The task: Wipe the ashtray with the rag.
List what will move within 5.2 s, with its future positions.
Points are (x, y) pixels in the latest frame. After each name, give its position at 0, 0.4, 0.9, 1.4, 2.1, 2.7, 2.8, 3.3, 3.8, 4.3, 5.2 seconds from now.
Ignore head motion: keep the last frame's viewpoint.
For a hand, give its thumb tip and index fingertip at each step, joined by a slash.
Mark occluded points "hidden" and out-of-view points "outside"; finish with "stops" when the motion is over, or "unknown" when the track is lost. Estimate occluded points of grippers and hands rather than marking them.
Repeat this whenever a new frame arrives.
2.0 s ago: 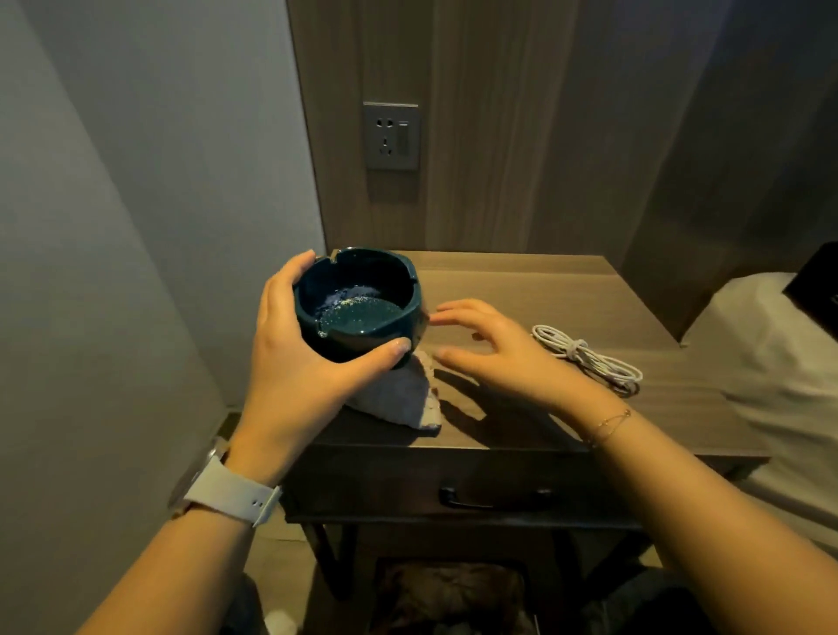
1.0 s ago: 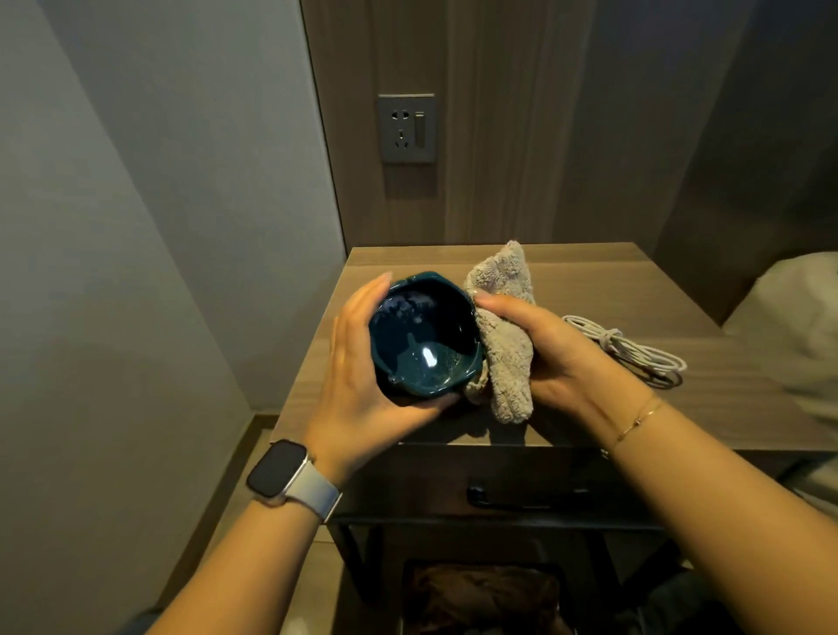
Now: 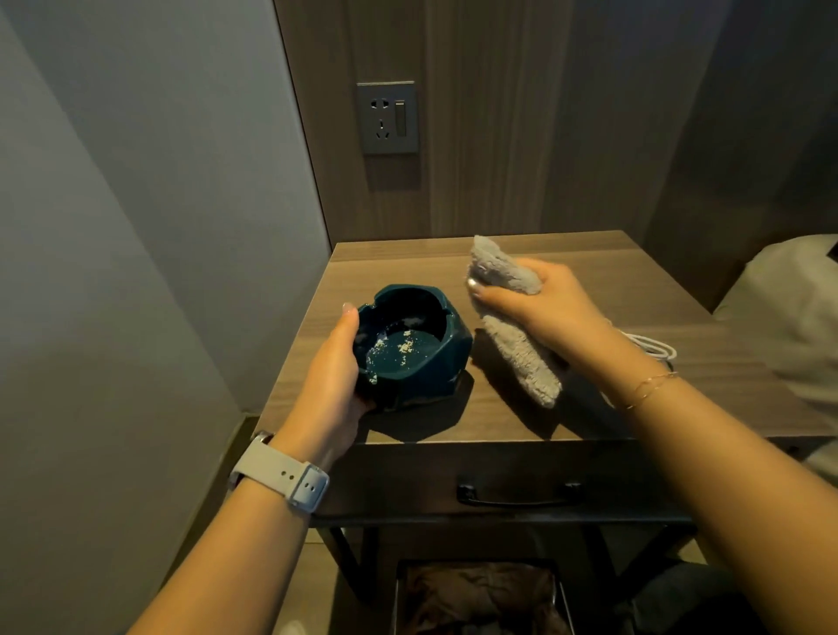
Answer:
dark teal ceramic ashtray: (410, 344) (407, 345) (414, 333) (404, 318) (439, 327) (427, 327) (425, 328) (465, 370) (454, 374) (458, 378) (467, 388)
beige textured rag: (515, 327) (484, 379) (495, 338) (503, 435) (599, 352) (487, 379) (488, 387) (553, 396) (510, 417) (525, 420) (575, 325)
left hand: (358, 303)/(394, 309) (352, 305)/(385, 314) (354, 312)/(380, 320) (347, 317)/(378, 322) (410, 315)/(423, 311) (418, 319)/(427, 315) (418, 321)/(428, 315) (428, 325)/(446, 296) (414, 323)/(447, 306) (421, 323)/(453, 312) (437, 321)/(472, 335)
right hand: (475, 283)/(471, 275) (462, 324)/(470, 359) (471, 274)/(472, 276) (459, 386)/(473, 395) (581, 278)/(572, 280) (437, 305)/(445, 307) (430, 314)/(430, 320) (471, 381)/(448, 392) (444, 378)/(449, 391) (460, 389)/(459, 409) (483, 356)/(480, 345)

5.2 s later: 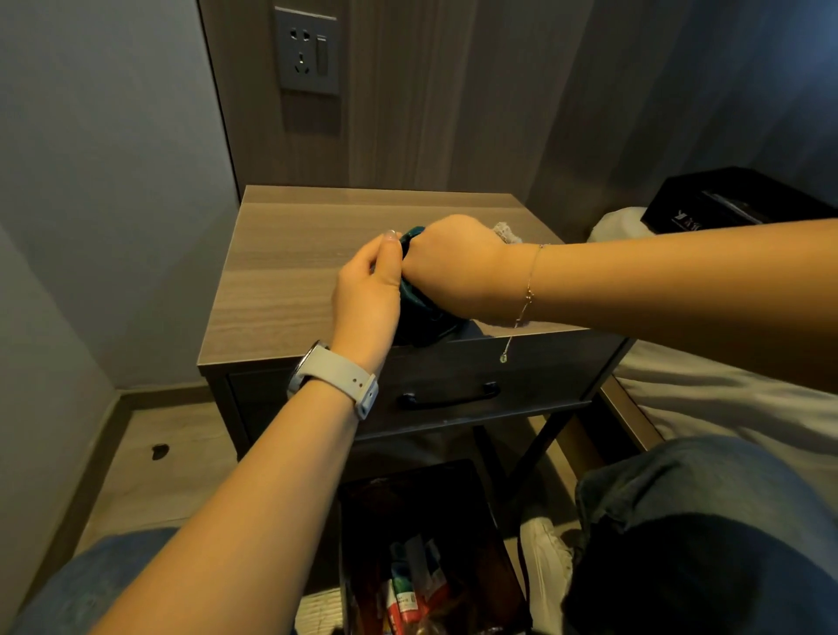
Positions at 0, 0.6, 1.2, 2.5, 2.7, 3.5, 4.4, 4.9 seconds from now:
dark teal ceramic ashtray: (422, 291) (443, 311) (441, 316) (379, 316) (372, 311) (397, 338) (434, 302) (468, 453)
beige textured rag: (504, 236) (529, 337) (529, 364) (384, 290) (469, 269) (467, 321) (535, 373) (590, 510)
left hand: (398, 229)/(424, 246) (410, 253)/(442, 257) (404, 264)/(428, 254) (335, 264)/(360, 251) (339, 257)/(352, 240) (351, 274)/(377, 261) (376, 267)/(397, 236) (439, 408)/(444, 375)
right hand: (428, 270)/(423, 264) (456, 279)/(475, 279) (441, 285)/(432, 272) (395, 297)/(380, 285) (369, 307)/(363, 298) (387, 308)/(375, 317) (508, 321)/(497, 315) (498, 449)/(462, 435)

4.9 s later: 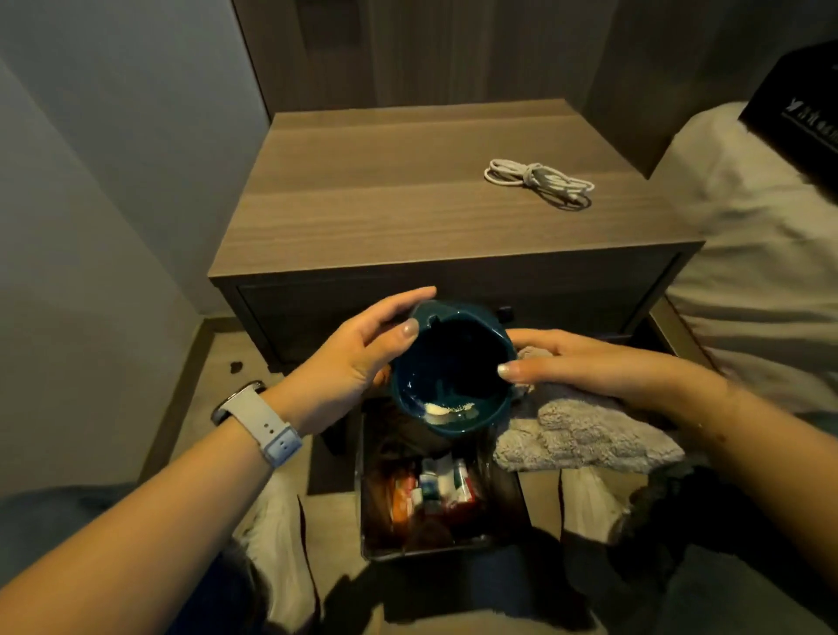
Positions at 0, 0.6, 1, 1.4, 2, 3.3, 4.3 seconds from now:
dark teal ceramic ashtray: (453, 368) (445, 414) (435, 425) (442, 405) (436, 353) (442, 355) (438, 374)
beige textured rag: (576, 432) (504, 423) (561, 408) (523, 461) (545, 405) (569, 409) (538, 463)
left hand: (420, 321)/(435, 291) (424, 400)/(417, 370) (432, 459)/(413, 376) (419, 375)/(425, 372) (398, 317)/(415, 317) (429, 326)/(419, 288) (424, 369)/(425, 312)
right hand: (479, 363)/(457, 353) (475, 446)/(465, 389) (479, 462)/(464, 415) (456, 442)/(464, 396) (495, 366)/(487, 329) (492, 357)/(479, 355) (483, 432)/(468, 431)

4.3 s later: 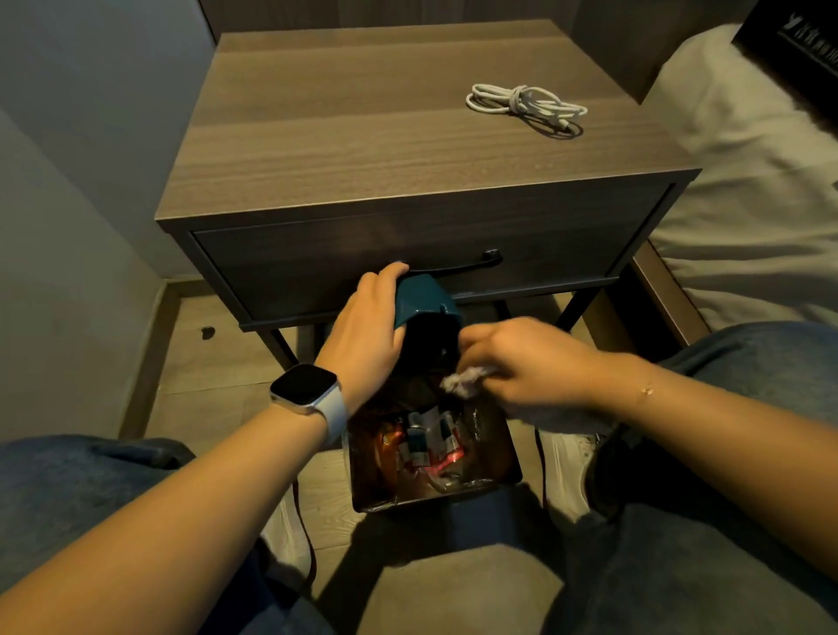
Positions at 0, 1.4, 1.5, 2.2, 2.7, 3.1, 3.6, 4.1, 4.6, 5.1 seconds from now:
dark teal ceramic ashtray: (424, 322) (424, 351) (422, 338) (420, 334) (434, 333) (399, 348) (403, 367) (372, 347) (389, 364) (406, 372)
beige textured rag: (530, 406) (489, 395) (479, 407) (540, 376) (524, 389) (510, 374) (494, 396) (475, 381) (450, 371) (480, 380)
left hand: (409, 318)/(407, 257) (426, 299)/(426, 309) (432, 293)/(418, 293) (430, 338)/(410, 289) (373, 342)/(405, 358) (357, 319)/(391, 336) (371, 346)/(392, 348) (347, 339)/(371, 339) (361, 378)/(386, 379) (364, 346)/(394, 351)
right hand: (473, 378)/(458, 378) (441, 347)/(427, 337) (423, 358)/(413, 358) (452, 356)/(441, 284) (458, 354)/(458, 296) (464, 363)/(451, 295) (454, 337)/(451, 336) (455, 326)/(451, 326) (442, 353)/(434, 343) (466, 317)/(459, 319)

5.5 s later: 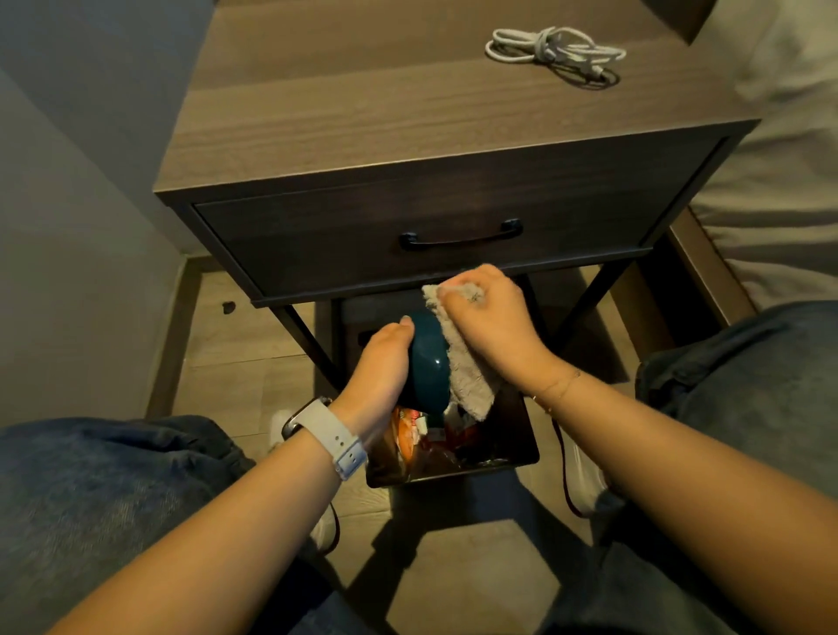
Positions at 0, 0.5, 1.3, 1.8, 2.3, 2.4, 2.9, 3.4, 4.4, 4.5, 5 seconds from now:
dark teal ceramic ashtray: (428, 363) (422, 356) (408, 361) (403, 350) (383, 327) (373, 325) outside outside (256, 3) stops
beige textured rag: (462, 354) (452, 347) (460, 365) (485, 369) (524, 352) (546, 319) (511, 72) (447, 103) (721, 57) (689, 104) (480, 383)
coiled white cable: (554, 50) (554, 50) (554, 50) (554, 50) (554, 50) (554, 50) (554, 50) (554, 50) (529, 82) (502, 169) (438, 382)
left hand: (408, 316)/(429, 327) (413, 313)/(433, 327) (395, 310)/(397, 347) (371, 332)/(387, 332) (327, 284)/(366, 289) (332, 266)/(368, 280) outside outside (550, 63)/(535, 120) (522, 144)/(521, 202) (423, 344)/(435, 383)
right hand: (443, 286)/(439, 286) (436, 341)/(429, 332) (429, 304)/(422, 303) (436, 316)/(441, 343) (480, 294)/(474, 297) (495, 241)/(488, 249) outside outside/(422, 13) outside (660, 52)/(679, 0) (467, 358)/(466, 348)

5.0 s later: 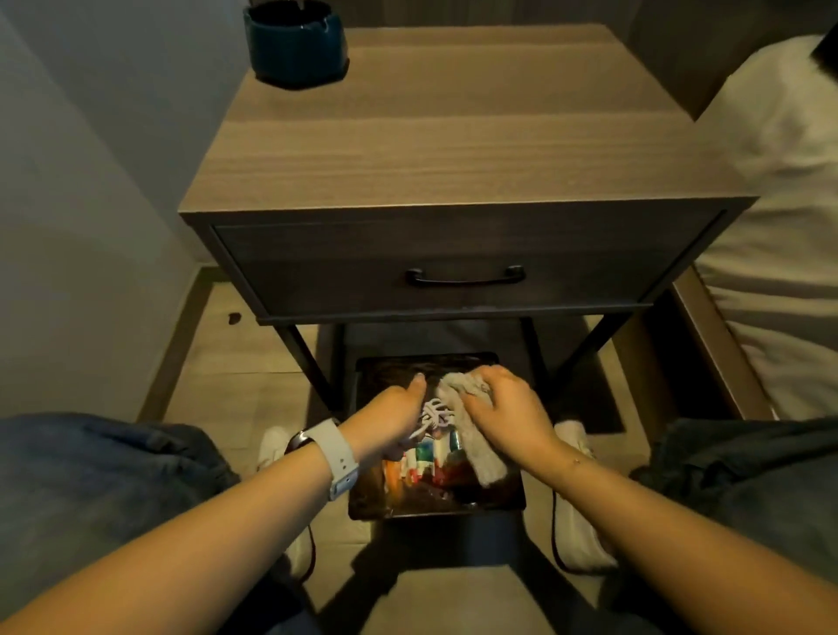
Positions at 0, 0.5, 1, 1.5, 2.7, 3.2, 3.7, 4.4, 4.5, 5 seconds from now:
beige textured rag: (471, 422) (439, 400) (490, 404) (457, 434) (464, 364) (465, 416) (475, 402) (517, 277) (512, 201) (379, 125)
coiled white cable: (429, 416) (410, 433) (419, 391) (394, 368) (420, 388) (424, 410) (428, 394) (365, 219) (315, 128) (278, 69)
left hand: (419, 377)/(426, 417) (406, 403)/(416, 427) (415, 370)/(439, 379) (416, 365)/(430, 369) (414, 385)/(406, 407) (414, 404)/(410, 404) (416, 390)/(432, 409) (341, 216)/(379, 249) (298, 134)/(324, 166) (272, 68)/(279, 93)
right hand: (461, 395)/(461, 385) (443, 375)/(433, 353) (474, 364)/(476, 351) (421, 412)/(425, 388) (460, 331)/(456, 306) (451, 396)/(446, 389) (478, 377)/(463, 353) (502, 232)/(502, 194) (490, 160)/(484, 115) (324, 65)/(345, 53)

